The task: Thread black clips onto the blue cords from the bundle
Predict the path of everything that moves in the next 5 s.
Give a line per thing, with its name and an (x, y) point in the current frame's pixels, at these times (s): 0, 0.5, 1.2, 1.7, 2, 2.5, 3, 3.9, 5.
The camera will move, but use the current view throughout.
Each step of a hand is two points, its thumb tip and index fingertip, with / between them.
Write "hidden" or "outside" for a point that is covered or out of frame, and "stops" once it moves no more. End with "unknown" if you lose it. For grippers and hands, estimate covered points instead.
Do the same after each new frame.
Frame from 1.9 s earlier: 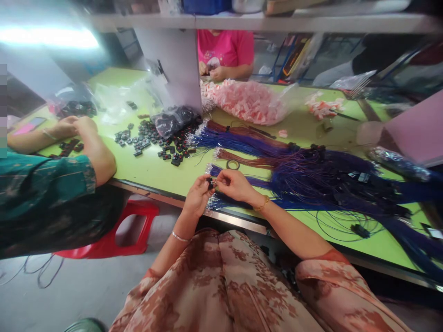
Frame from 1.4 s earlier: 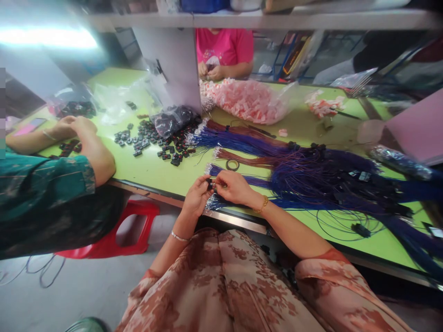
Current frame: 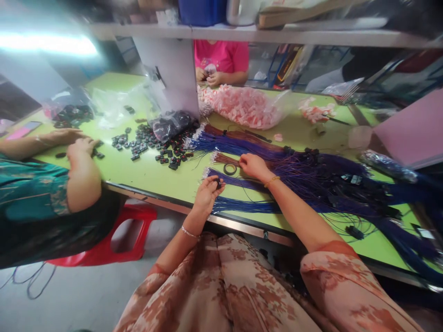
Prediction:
small black clip: (218, 183) (218, 182) (217, 183) (218, 185) (219, 185) (237, 166) hidden hidden hidden
left hand: (218, 181)/(217, 178) (218, 181)/(216, 178) (215, 182)/(214, 178) (218, 183)/(215, 178) (219, 183)/(216, 179) (218, 182)/(216, 178) (201, 176)/(202, 171) unknown
right hand: (242, 163)/(241, 164) (228, 159)/(227, 161) (223, 182)/(224, 183) (222, 184)/(222, 184) (223, 185)/(224, 186) (248, 172)/(248, 174) (314, 159)/(343, 151) (220, 190)/(220, 192) (206, 189)/(210, 190)

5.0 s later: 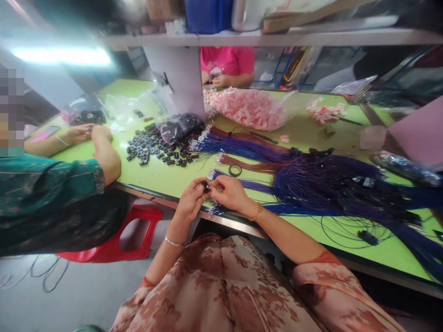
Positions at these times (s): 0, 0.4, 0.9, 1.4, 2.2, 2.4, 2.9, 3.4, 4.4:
small black clip: (206, 185) (208, 187) (207, 187) (209, 186) (211, 187) (212, 187) (217, 186) (219, 187) (222, 184)
left hand: (205, 186)/(205, 180) (210, 187)/(207, 181) (209, 188)/(207, 183) (211, 187)/(209, 182) (212, 188)/(210, 183) (213, 187)/(211, 182) (216, 185)/(215, 180) (218, 185)/(216, 180) (223, 182)/(219, 180)
right hand: (212, 189)/(215, 191) (212, 188)/(216, 193) (228, 179)/(229, 184) (240, 178)/(240, 179) (235, 176)/(235, 178) (225, 174)/(225, 177) (225, 186)/(226, 186) (225, 188)/(227, 190) (241, 162)/(240, 163)

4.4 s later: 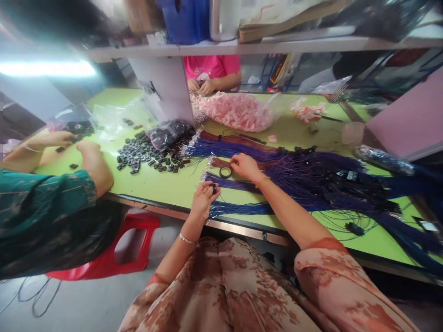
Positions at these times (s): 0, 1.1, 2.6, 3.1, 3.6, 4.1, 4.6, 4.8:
small black clip: (214, 188) (215, 188) (233, 169) hidden hidden hidden hidden hidden
handful of black clips: hidden hidden hidden (147, 165) (177, 171) stops
left hand: (215, 186)/(211, 184) (214, 187)/(212, 183) (207, 183)/(204, 176) (159, 157)/(151, 155) (181, 170)/(174, 163) (187, 184)/(188, 182) (189, 191)/(188, 192) (182, 195)/(183, 193)
right hand: (232, 164)/(231, 165) (221, 184)/(223, 186) (242, 172)/(240, 171) (321, 169)/(327, 172) (224, 200)/(223, 201) (220, 195)/(220, 198) (207, 189)/(207, 189) (205, 189)/(206, 191)

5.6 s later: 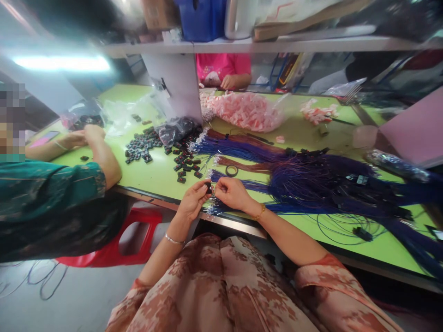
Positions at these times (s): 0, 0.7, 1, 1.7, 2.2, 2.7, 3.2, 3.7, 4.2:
small black clip: (208, 187) (210, 194) (206, 190) (211, 190) (213, 188) (215, 188) (217, 188) stops
left hand: (209, 187)/(209, 181) (213, 193)/(209, 190) (208, 190)/(206, 187) (212, 188)/(210, 185) (213, 187)/(211, 183) (214, 186)/(213, 182) (218, 188)/(215, 183) (222, 186)/(218, 183) (220, 185)/(218, 183)
right hand: (217, 190)/(220, 194) (215, 195)/(217, 200) (234, 179)/(236, 180) (222, 175)/(221, 176) (218, 178)/(217, 181) (221, 189)/(224, 193) (221, 190)/(225, 194) (223, 186)/(225, 191) (242, 164)/(242, 166)

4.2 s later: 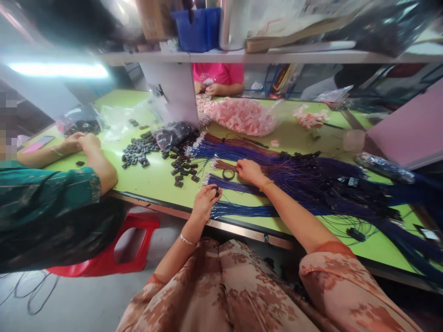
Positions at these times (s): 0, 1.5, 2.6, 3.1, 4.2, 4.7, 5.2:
small black clip: hidden hidden hidden (178, 183) (185, 189) (196, 193) (202, 193)
left hand: (217, 189)/(215, 187) (217, 188)/(215, 184) (223, 189)/(220, 184) (180, 185)/(178, 182) (184, 185)/(184, 182) (196, 191)/(197, 186) (201, 191)/(200, 189)
right hand: (238, 168)/(238, 170) (222, 187)/(227, 194) (231, 192)/(230, 190) (309, 170)/(322, 175) (216, 195)/(215, 196) (206, 195)/(208, 196) (206, 197)/(208, 199)

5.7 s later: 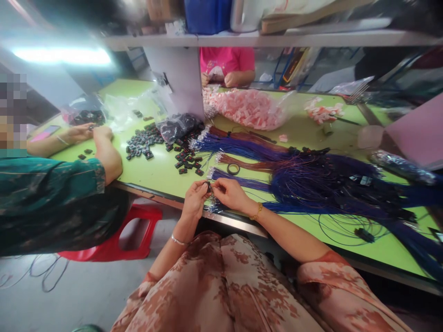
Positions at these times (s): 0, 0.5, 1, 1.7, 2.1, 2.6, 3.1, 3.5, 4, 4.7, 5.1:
small black clip: (209, 187) (208, 187) (209, 185) (213, 184) (214, 185) (217, 187) (217, 184) (216, 185) (219, 184) (222, 184) (224, 185)
left hand: (209, 184)/(206, 183) (210, 186)/(207, 184) (209, 184)/(208, 183) (213, 181)/(212, 179) (214, 182)/(213, 180) (218, 185)/(215, 183) (219, 182)/(214, 181) (218, 182)/(214, 181) (219, 181)/(215, 180) (221, 181)/(220, 180) (225, 183)/(222, 182)
right hand: (214, 190)/(215, 193) (230, 177)/(230, 179) (237, 177)/(237, 176) (221, 186)/(222, 187) (221, 188)/(221, 188) (222, 189)/(221, 190) (241, 164)/(239, 164) (245, 162)/(244, 163) (224, 167)/(224, 170) (229, 184)/(229, 184) (228, 185)/(228, 185)

